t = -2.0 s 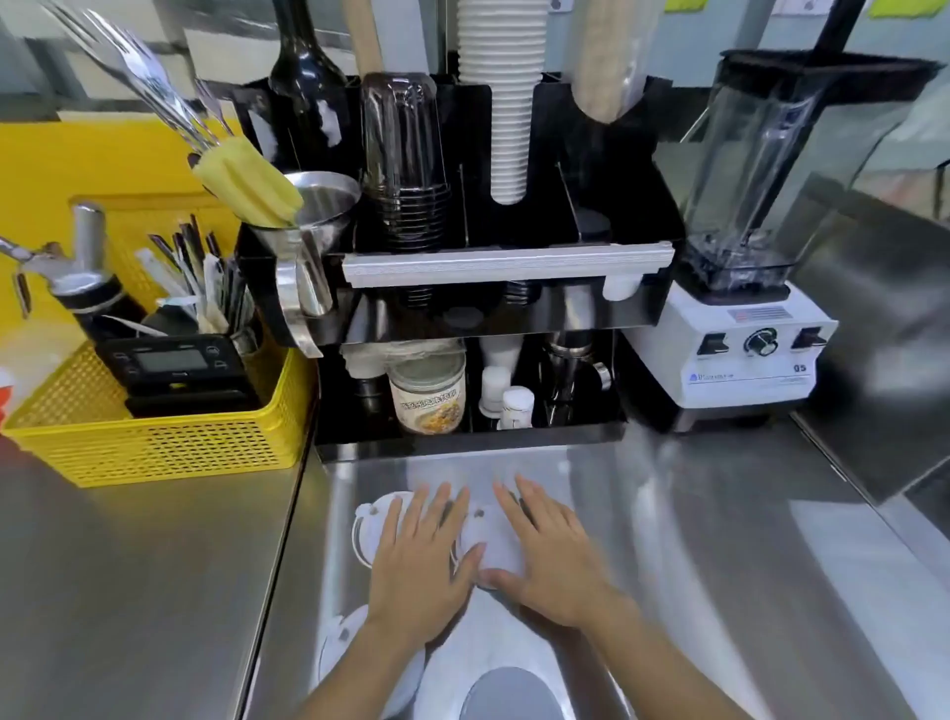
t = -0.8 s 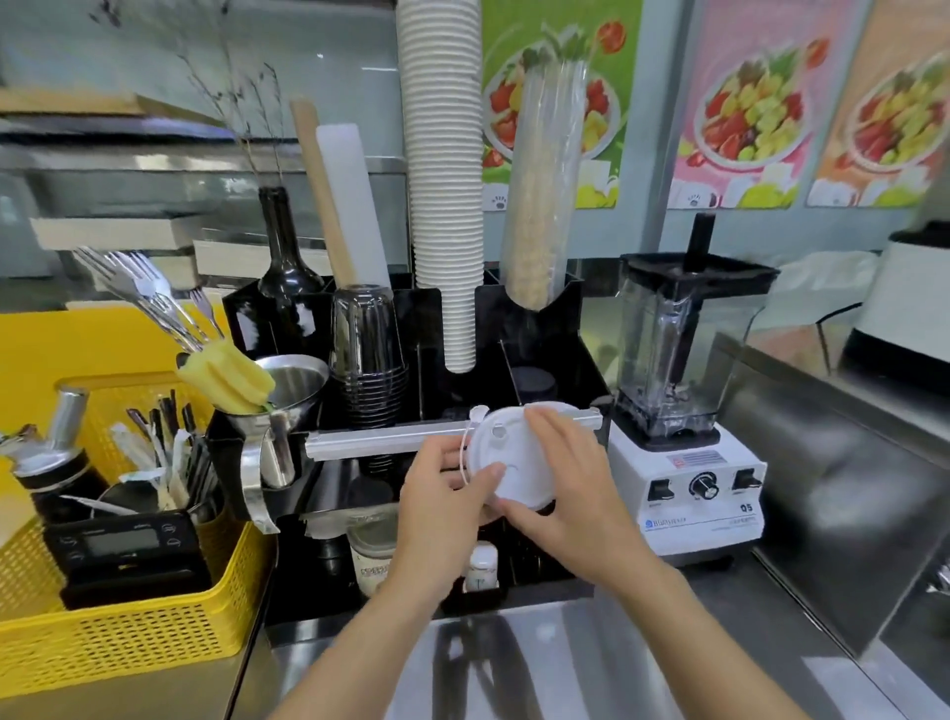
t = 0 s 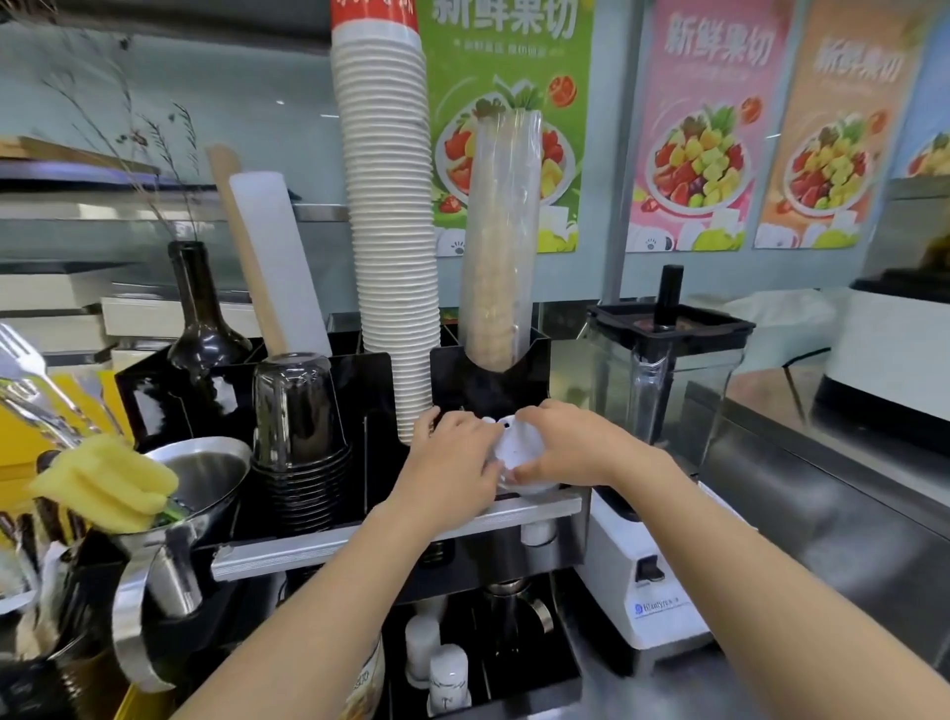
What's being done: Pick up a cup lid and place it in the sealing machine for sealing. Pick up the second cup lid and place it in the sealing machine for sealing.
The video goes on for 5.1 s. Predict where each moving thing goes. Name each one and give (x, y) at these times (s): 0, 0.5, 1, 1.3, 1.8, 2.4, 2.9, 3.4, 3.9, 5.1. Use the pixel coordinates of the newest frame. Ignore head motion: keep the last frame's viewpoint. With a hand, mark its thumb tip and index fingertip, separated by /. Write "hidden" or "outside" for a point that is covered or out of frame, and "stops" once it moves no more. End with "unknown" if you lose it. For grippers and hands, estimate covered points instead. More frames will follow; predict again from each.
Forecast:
white plastic cup lid: (521, 450) (514, 475) (514, 479) hidden hidden hidden hidden hidden hidden hidden
white plastic cup lid: outside outside outside outside outside outside outside (541, 519) (518, 438) (514, 477)
left hand: (498, 450)/(503, 426) (494, 472)/(498, 481) (506, 467)/(512, 464) (467, 612)/(454, 536) outside outside outside (526, 544)/(524, 485) (503, 438)/(509, 405) (505, 458)/(500, 463)
right hand: (502, 473)/(516, 425) (529, 485)/(530, 485) (523, 484)/(504, 469) (490, 575)/(499, 480) outside outside outside (528, 591)/(546, 478) (499, 464)/(537, 432) (516, 488)/(514, 476)

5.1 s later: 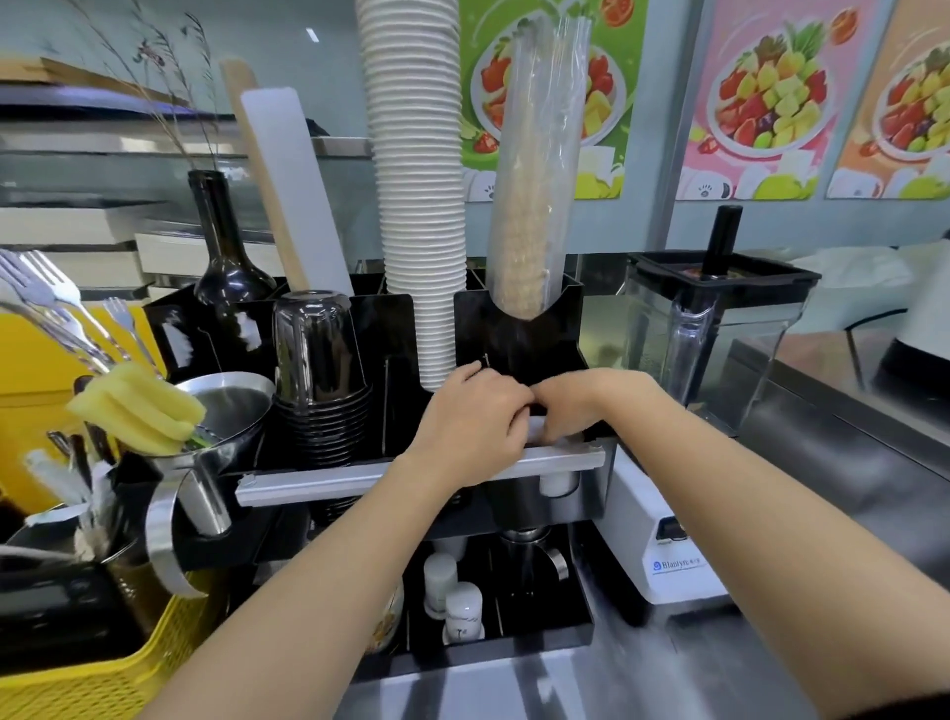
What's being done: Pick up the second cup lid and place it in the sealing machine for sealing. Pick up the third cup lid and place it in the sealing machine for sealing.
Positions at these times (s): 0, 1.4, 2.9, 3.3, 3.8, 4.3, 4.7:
white plastic cup lid: (536, 429) (526, 450) hidden hidden hidden hidden hidden
white plastic cup lid: hidden outside (541, 394) (541, 415) (540, 430) stops
left hand: (526, 408)/(521, 413) outside (524, 399)/(530, 359) (519, 417)/(529, 407) (524, 419)/(507, 452) (557, 465)/(540, 430) outside/(401, 606)
right hand: (537, 439)/(535, 428) outside (520, 422)/(525, 368) (544, 436)/(525, 401) (569, 439)/(518, 416) (530, 433)/(509, 372) outside/(423, 571)

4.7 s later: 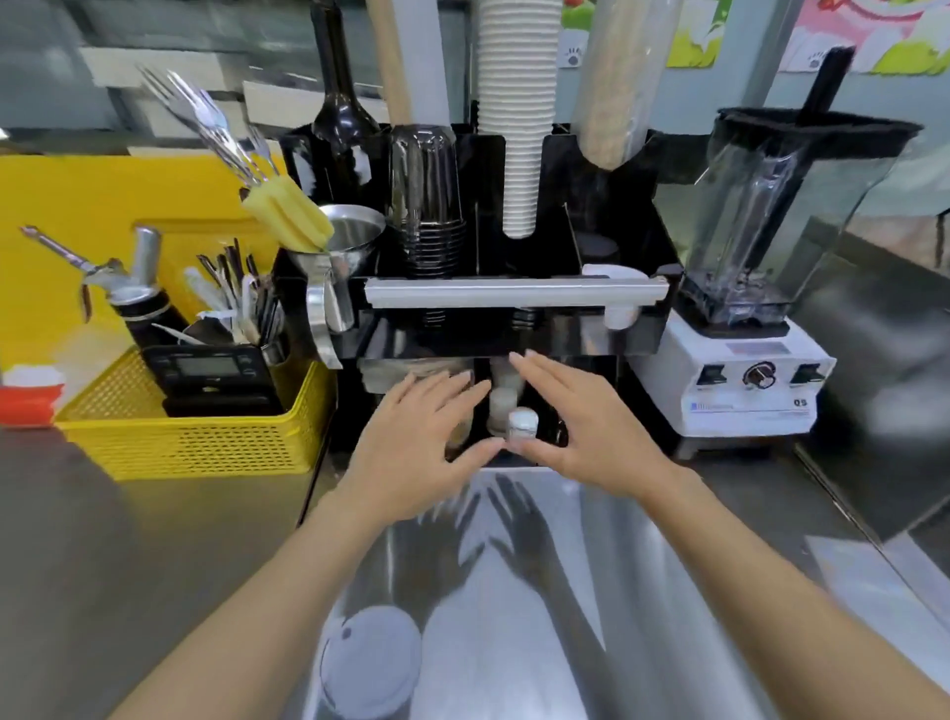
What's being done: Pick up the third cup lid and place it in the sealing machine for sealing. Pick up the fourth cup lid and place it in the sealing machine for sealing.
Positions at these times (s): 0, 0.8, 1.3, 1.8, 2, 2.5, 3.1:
white plastic cup lid: (371, 661) (363, 670) (411, 535) (565, 352) (610, 276) (610, 250) (605, 271)
left hand: (501, 437)/(492, 379) (354, 702)/(354, 623) (392, 546)/(382, 513) (546, 352)/(536, 318) (596, 272)/(585, 246) (602, 224)/(601, 213) (602, 254)/(581, 275)
right hand: (505, 438)/(511, 354) (341, 705)/(368, 604) (374, 580)/(416, 485) (538, 382)/(574, 315) (587, 301)/(617, 242) (589, 257)/(607, 228) (609, 283)/(635, 271)

